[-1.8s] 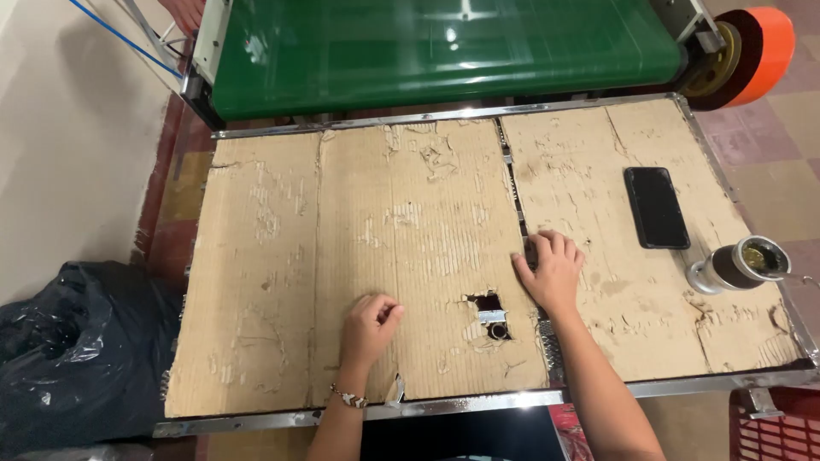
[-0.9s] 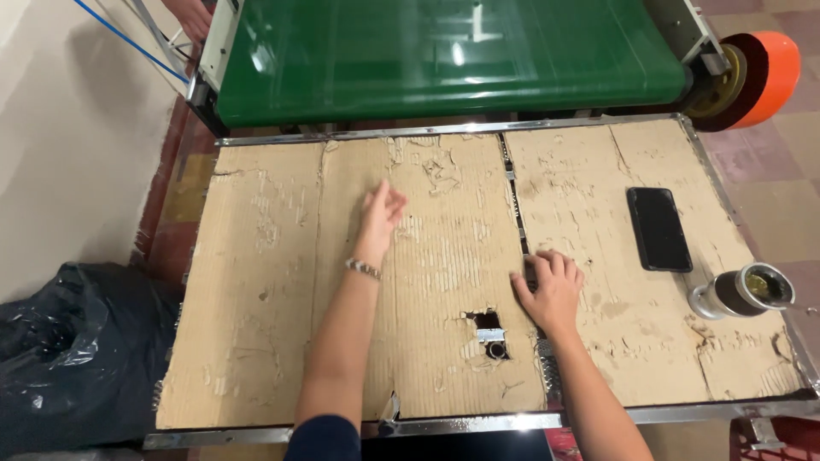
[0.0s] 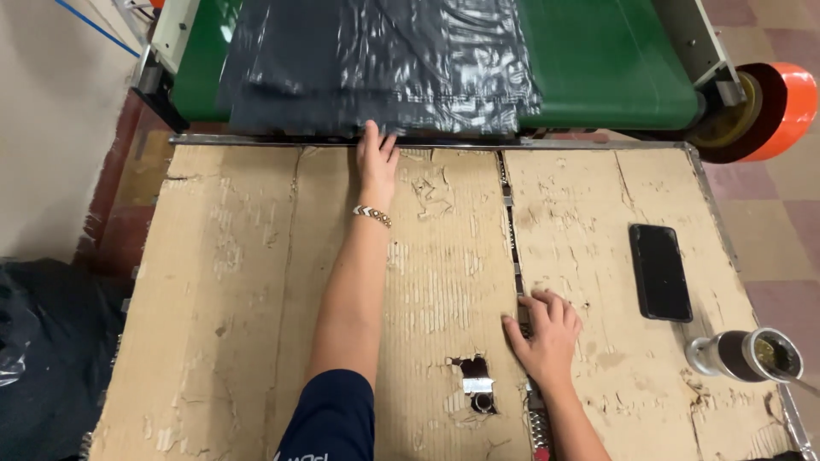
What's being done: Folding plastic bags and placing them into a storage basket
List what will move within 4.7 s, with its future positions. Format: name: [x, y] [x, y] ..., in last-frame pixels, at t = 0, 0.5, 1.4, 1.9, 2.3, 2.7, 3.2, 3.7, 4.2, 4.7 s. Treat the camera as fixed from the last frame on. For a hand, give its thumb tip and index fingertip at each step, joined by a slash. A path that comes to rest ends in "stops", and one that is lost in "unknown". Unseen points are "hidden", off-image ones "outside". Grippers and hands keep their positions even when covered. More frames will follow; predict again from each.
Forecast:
stack of black plastic bags: [382, 61] [377, 123] [377, 284] [376, 271] [374, 281] [384, 297] [388, 432] [406, 245] [395, 238] [402, 304]
left hand: [369, 125]/[373, 123] [367, 150]/[373, 155] [253, 320]/[208, 322] [220, 314]/[206, 317] [212, 328]/[189, 335] [237, 319]/[228, 326] outside [170, 237]/[209, 227] [221, 339]/[213, 330] [203, 432]/[203, 405]
right hand: [507, 319]/[521, 301] [552, 264]/[526, 259] [561, 330]/[566, 323] [525, 328]/[558, 306] [513, 332]/[551, 320] [535, 312]/[544, 305] outside [618, 224]/[592, 241] [542, 339]/[572, 326] [596, 411]/[606, 414]

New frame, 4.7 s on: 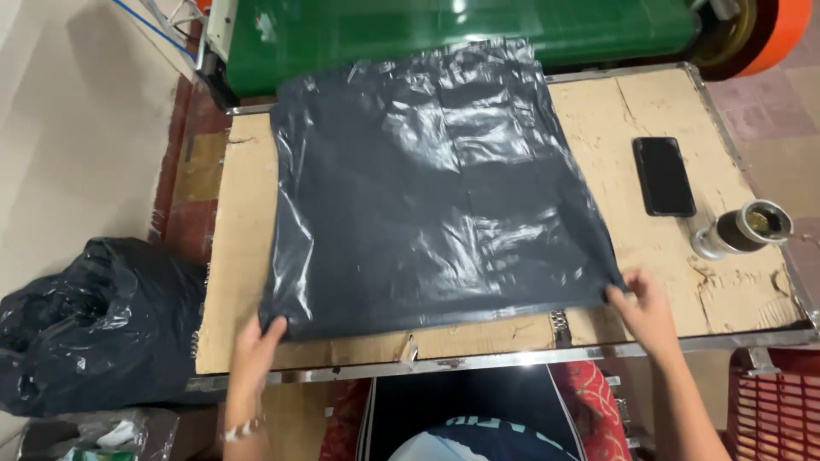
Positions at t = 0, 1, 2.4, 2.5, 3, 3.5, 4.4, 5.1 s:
stack of black plastic bags: [433, 195] [436, 239] [434, 215] [434, 216] [435, 215] [436, 212] [441, 202] [442, 214]
left hand: [285, 318]/[282, 304] [308, 359]/[268, 349] [481, 142]/[483, 139] [482, 143]/[488, 134] [481, 146]/[495, 116] [489, 138]/[489, 144] [474, 139]/[504, 111] [500, 157]/[502, 164]
right hand: [610, 288]/[619, 289] [620, 346]/[628, 329] [532, 133]/[530, 120] [528, 141]/[529, 131] [529, 145]/[528, 138] [540, 143]/[541, 132] [539, 140]/[538, 140] [542, 135]/[549, 120]

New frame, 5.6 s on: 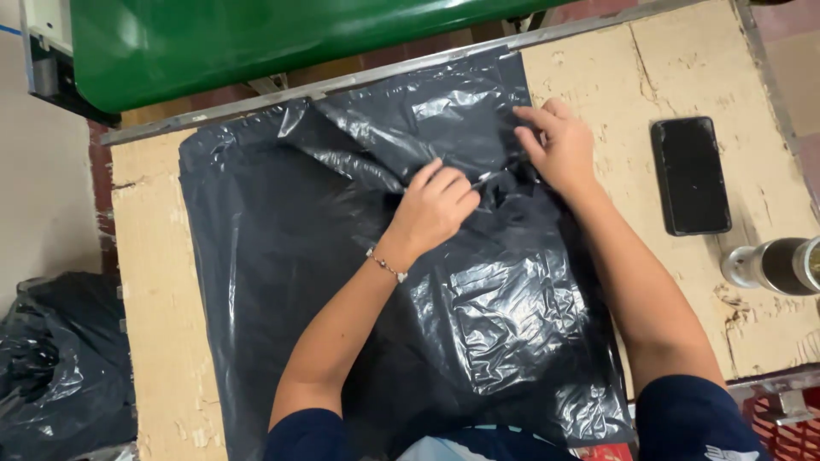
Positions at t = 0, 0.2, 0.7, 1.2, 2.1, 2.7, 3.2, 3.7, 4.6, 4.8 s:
stack of black plastic bags: [404, 266] [402, 264] [401, 260] [401, 259] [397, 260] [396, 280] [388, 284] [406, 340] [390, 316] [402, 313]
left hand: [468, 194]/[473, 194] [467, 196]/[468, 201] [442, 184]/[457, 166] [440, 197]/[459, 155] [442, 183]/[448, 178] [420, 208]/[408, 187] [273, 225]/[306, 219] [196, 262]/[195, 259] [218, 373]/[219, 385] [251, 389]/[252, 397]
right hand: [513, 135]/[512, 118] [504, 132]/[500, 116] [501, 150]/[494, 141] [480, 181]/[485, 175] [511, 139]/[510, 131] [490, 171]/[478, 141] [493, 135]/[490, 116] [575, 247]/[568, 246] [553, 300]/[551, 293] [546, 332]/[540, 323]

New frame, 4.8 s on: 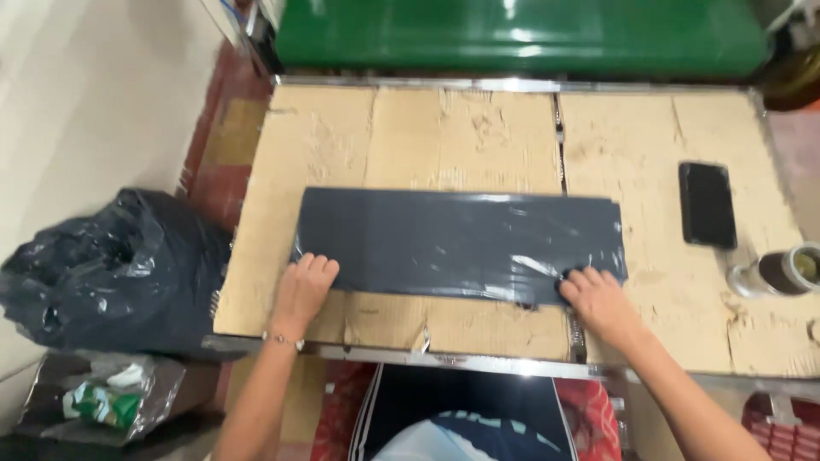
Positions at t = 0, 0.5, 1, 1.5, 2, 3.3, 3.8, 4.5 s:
stack of black plastic bags: [461, 246] [460, 242] [465, 242] [458, 261] [503, 248] hidden hidden hidden
stack of black plastic bags: hidden outside outside outside outside outside [454, 80] [460, 116]
left hand: [327, 269]/[326, 275] [466, 245]/[467, 213] [367, 244]/[343, 208] [391, 346]/[373, 344] [431, 243]/[416, 252] [430, 129]/[438, 129] [419, 122]/[428, 140] [430, 306]/[410, 310]
right hand: [572, 299]/[568, 292] [452, 232]/[461, 203] [553, 223]/[572, 193] [416, 348]/[414, 304] [528, 288]/[510, 293] unknown

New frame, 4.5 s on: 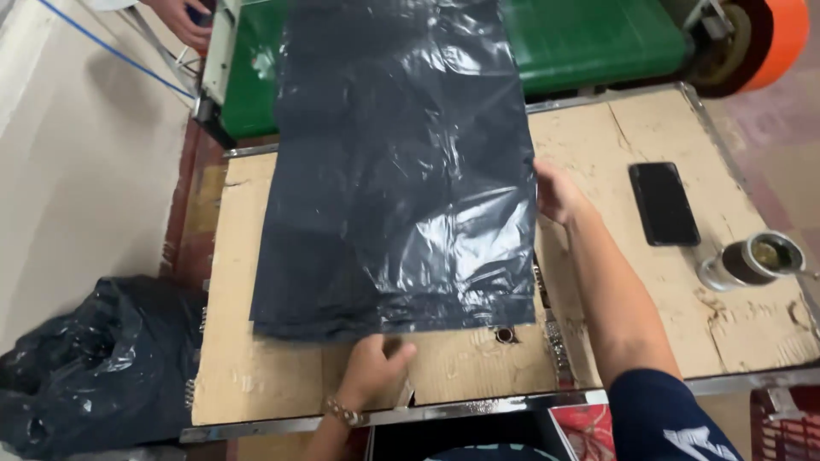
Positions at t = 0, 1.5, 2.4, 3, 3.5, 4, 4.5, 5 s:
stack of black plastic bags: [400, 160] [406, 290] [412, 176] [404, 245] [420, 243] [419, 246] [424, 246] [422, 275]
left hand: [411, 348]/[393, 354] outside/[167, 423] [274, 286]/[270, 289] [440, 367]/[422, 324] [378, 244]/[363, 215] [413, 190]/[402, 176] [350, 162]/[372, 166] [284, 209]/[280, 207]
right hand: [529, 163]/[515, 167] [754, 335]/[735, 317] [573, 238]/[579, 246] [424, 387]/[423, 339] [460, 245]/[463, 211] [497, 133]/[533, 109] [509, 124]/[519, 116] [572, 209]/[533, 200]

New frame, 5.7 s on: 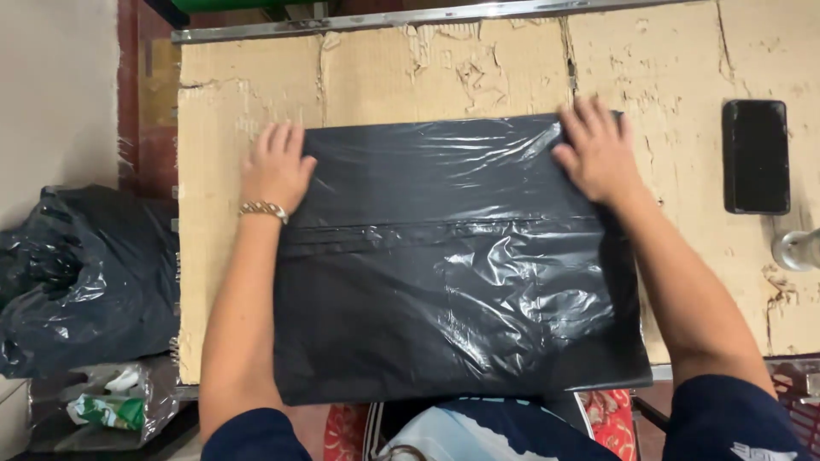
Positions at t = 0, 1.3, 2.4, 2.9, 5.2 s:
stack of black plastic bags: [459, 256] [460, 215] [458, 208] [455, 199] outside
left hand: [312, 161]/[300, 127] [290, 96]/[288, 92] [455, 193]/[449, 155] [339, 278]/[333, 254] [595, 379]/[602, 361]
right hand: [553, 150]/[561, 107] [590, 65]/[586, 56] [457, 182]/[475, 141] [435, 272]/[438, 222] outside

